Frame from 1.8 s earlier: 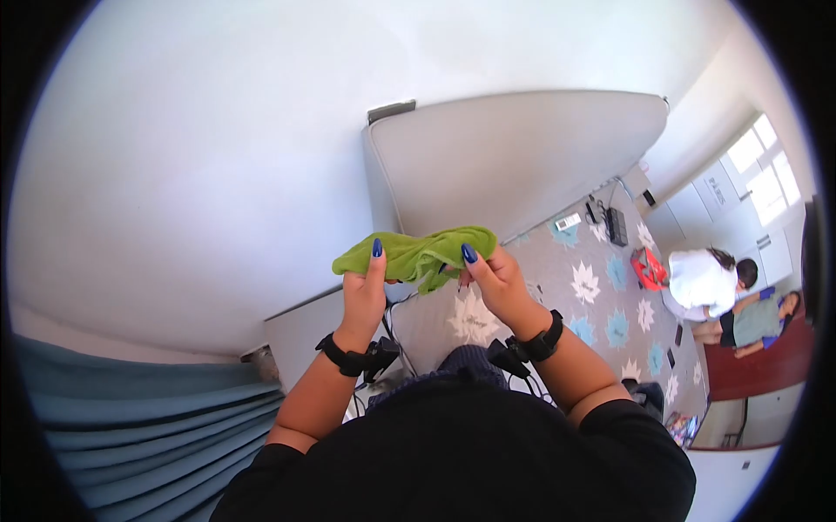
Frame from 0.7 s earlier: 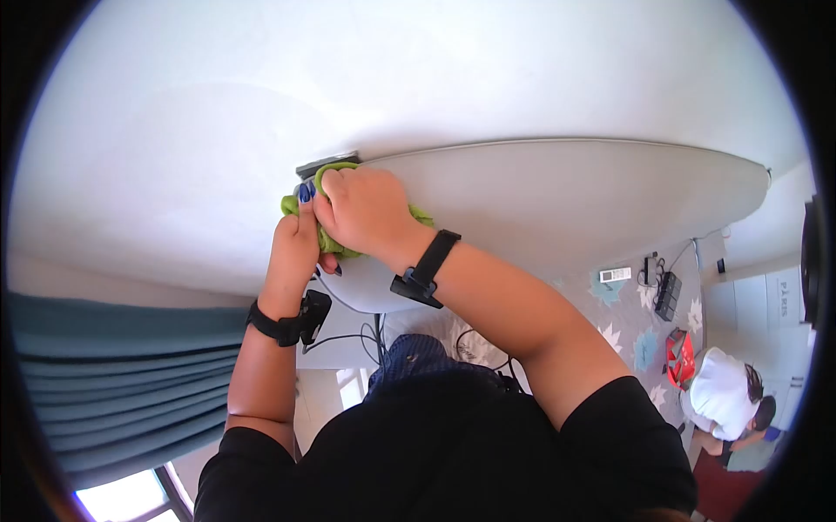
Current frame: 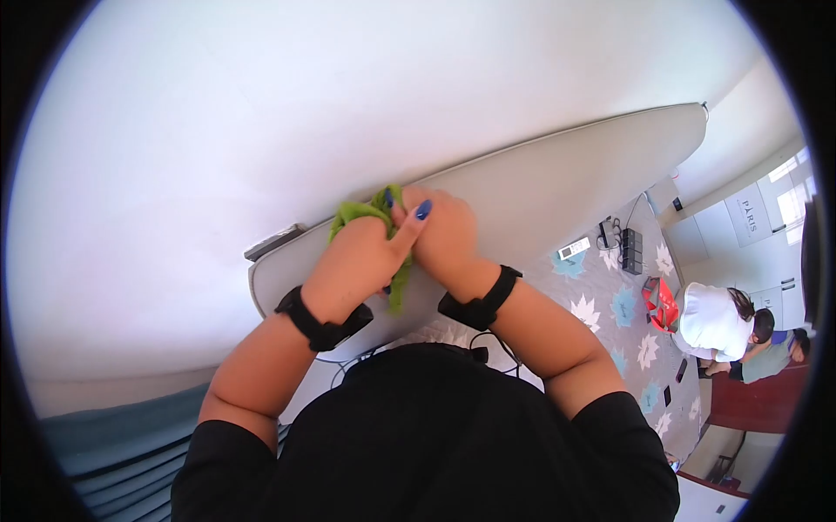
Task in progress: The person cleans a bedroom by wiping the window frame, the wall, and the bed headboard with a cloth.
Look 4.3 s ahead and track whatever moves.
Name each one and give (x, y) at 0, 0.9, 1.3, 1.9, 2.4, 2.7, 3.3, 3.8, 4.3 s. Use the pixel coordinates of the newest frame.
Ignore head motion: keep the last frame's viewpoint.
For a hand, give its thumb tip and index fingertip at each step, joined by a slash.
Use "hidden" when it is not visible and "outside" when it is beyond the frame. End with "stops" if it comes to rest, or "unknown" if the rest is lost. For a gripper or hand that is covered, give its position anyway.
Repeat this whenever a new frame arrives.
green cleaning cloth: (376, 219) (422, 277) (399, 315) (352, 245) (359, 245) (365, 246) (333, 261) (326, 257) (372, 231)
left hand: (430, 204)/(393, 266) (343, 293)/(376, 327) (251, 320)/(308, 321) (359, 278)/(341, 235) (343, 275)/(334, 235) (346, 277)/(335, 237) (307, 311)/(299, 277) (306, 297)/(295, 263) (368, 260)/(365, 227)
right hand: (402, 203)/(416, 205) (487, 213)/(486, 233) (484, 290)/(507, 279) (383, 257)/(381, 207) (404, 244)/(414, 192) (413, 246)/(426, 192) (359, 286)/(354, 238) (359, 281)/(354, 236) (423, 236)/(418, 205)

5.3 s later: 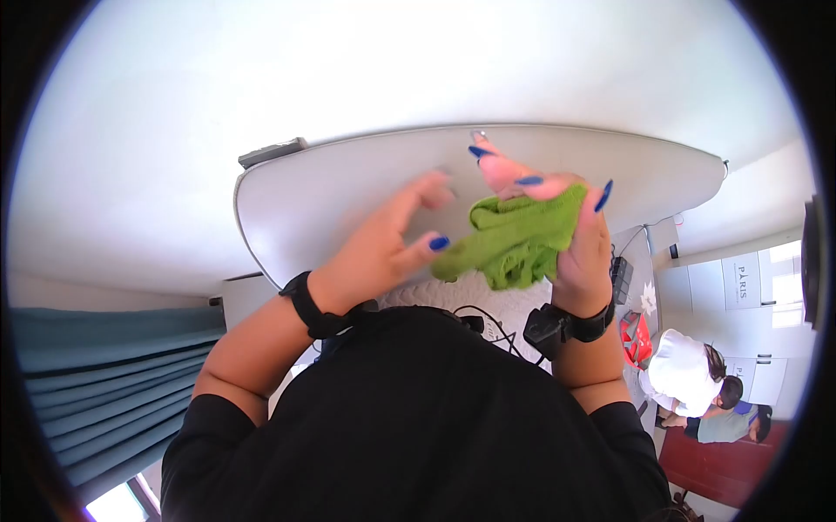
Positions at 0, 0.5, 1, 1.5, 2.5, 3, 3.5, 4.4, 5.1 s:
green cleaning cloth: (519, 238) (435, 240) (279, 237) (285, 243) (292, 310) (305, 191) (406, 178) (388, 213) (466, 236)
left hand: (445, 246)/(451, 194) (407, 267)/(406, 256) (206, 229)/(247, 239) (242, 259)/(289, 276) (272, 317)/(290, 330) (229, 267)/(218, 243) (419, 244)/(372, 168) (426, 272)/(416, 216) (512, 282)/(529, 243)
right hand: (603, 192)/(519, 186) (472, 216)/(492, 222) (238, 214)/(270, 216) (251, 276)/(272, 291) (271, 329)/(274, 326) (277, 209)/(287, 196) (379, 227)/(388, 195) (387, 261)/(374, 240) (464, 259)/(466, 232)

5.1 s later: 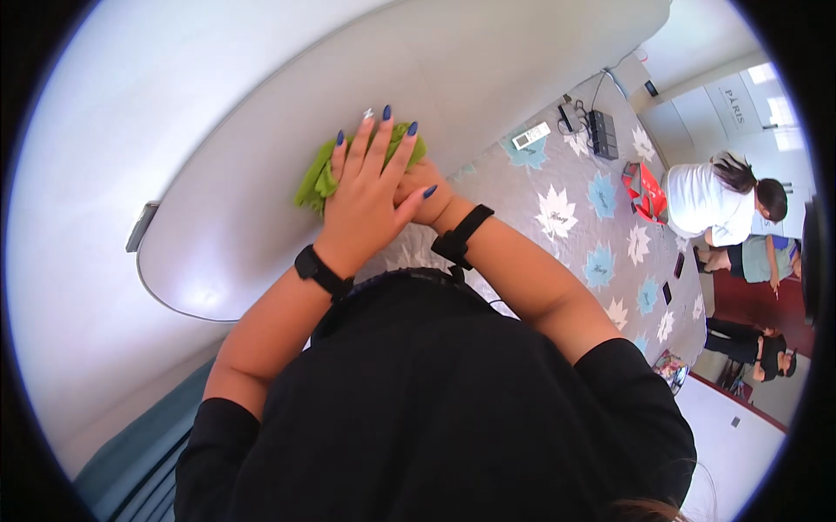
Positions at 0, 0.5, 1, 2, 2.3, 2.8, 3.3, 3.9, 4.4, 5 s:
green cleaning cloth: (346, 159) (293, 120) (311, 102) (311, 156) (274, 121) (302, 62) (221, 141) (203, 181) (253, 171) (198, 265)
left hand: (426, 180)/(418, 126) (378, 155)/(337, 91) (422, 120)/(395, 50) (363, 203)/(333, 145) (326, 156)/(269, 102) (376, 86)/(331, 24) (243, 194)/(186, 150) (238, 215)/(178, 174) (327, 195)/(268, 136) (212, 299)/(210, 318)
right hand: (365, 182)/(349, 154) (308, 172)/(286, 146) (320, 116)/(304, 81) (323, 213)/(304, 193) (279, 178)/(263, 155) (312, 89)/(307, 65) (212, 208)/(205, 190) (212, 236)/(192, 211) (286, 209)/(262, 171) (236, 293)/(217, 294)

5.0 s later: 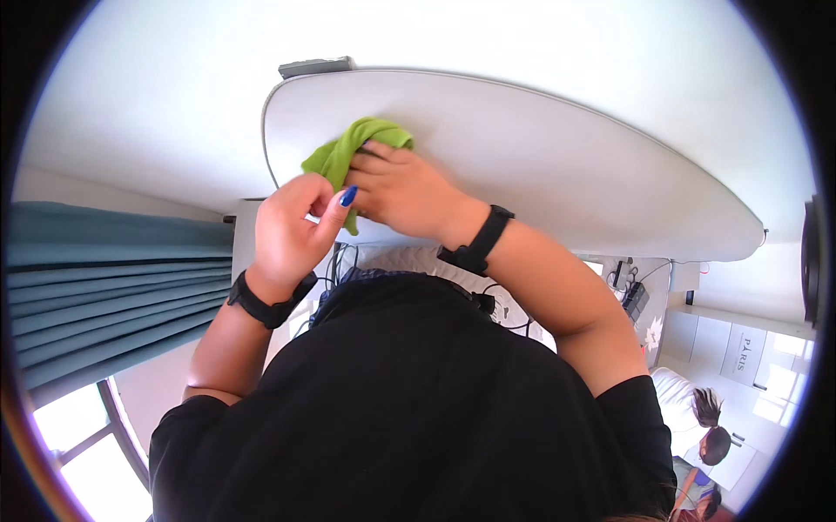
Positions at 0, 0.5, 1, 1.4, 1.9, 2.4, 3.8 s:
green cleaning cloth: (347, 154) (299, 182) (289, 94) (306, 129) (429, 184) (584, 138) (581, 177)
left hand: (348, 194)/(323, 205) (304, 197)/(277, 219) (284, 117)/(259, 149) (326, 150)/(292, 185) (460, 206)/(411, 229) (557, 197)/(570, 145) (564, 219)/(592, 167)
right hand: (357, 207)/(339, 191) (290, 221)/(290, 219) (278, 160)/(275, 116) (326, 177)/(318, 156) (448, 217)/(443, 194) (567, 160)/(599, 134) (559, 211)/(583, 182)

